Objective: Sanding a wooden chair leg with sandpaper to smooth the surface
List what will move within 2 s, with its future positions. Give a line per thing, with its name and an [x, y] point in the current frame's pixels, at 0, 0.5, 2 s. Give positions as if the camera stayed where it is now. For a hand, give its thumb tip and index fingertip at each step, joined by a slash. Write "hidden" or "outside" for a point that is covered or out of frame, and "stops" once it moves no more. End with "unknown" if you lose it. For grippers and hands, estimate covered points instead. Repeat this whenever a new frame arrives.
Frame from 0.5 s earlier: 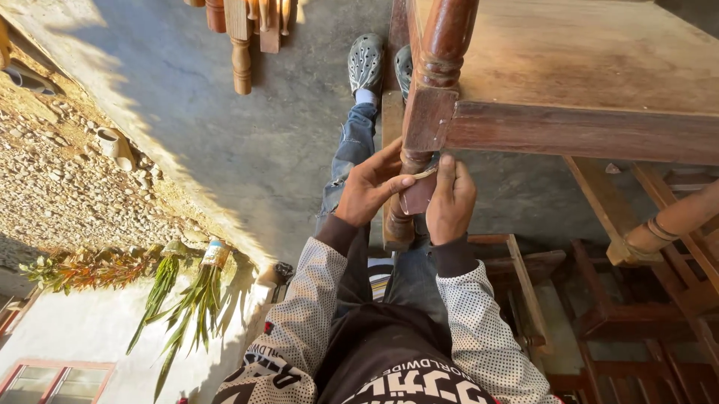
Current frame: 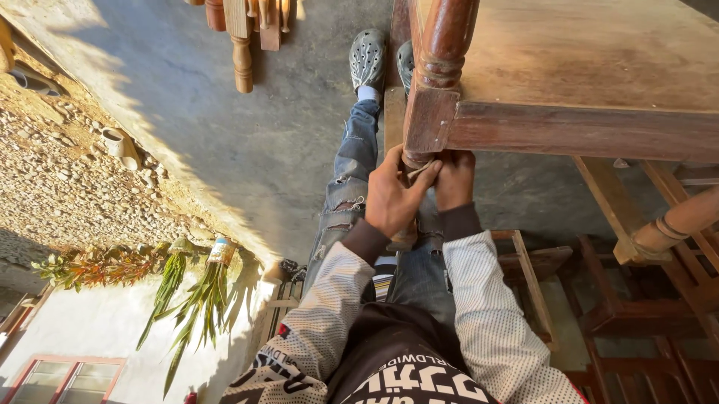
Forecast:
folded reddish-brown sandpaper: [417, 173] hidden [431, 169]
left hand: [439, 167]/[417, 144] [449, 167]/[417, 157] [411, 132]/[422, 146]
right hand: [437, 151]/[428, 141] [441, 155]/[430, 161] [441, 161]/[451, 182]

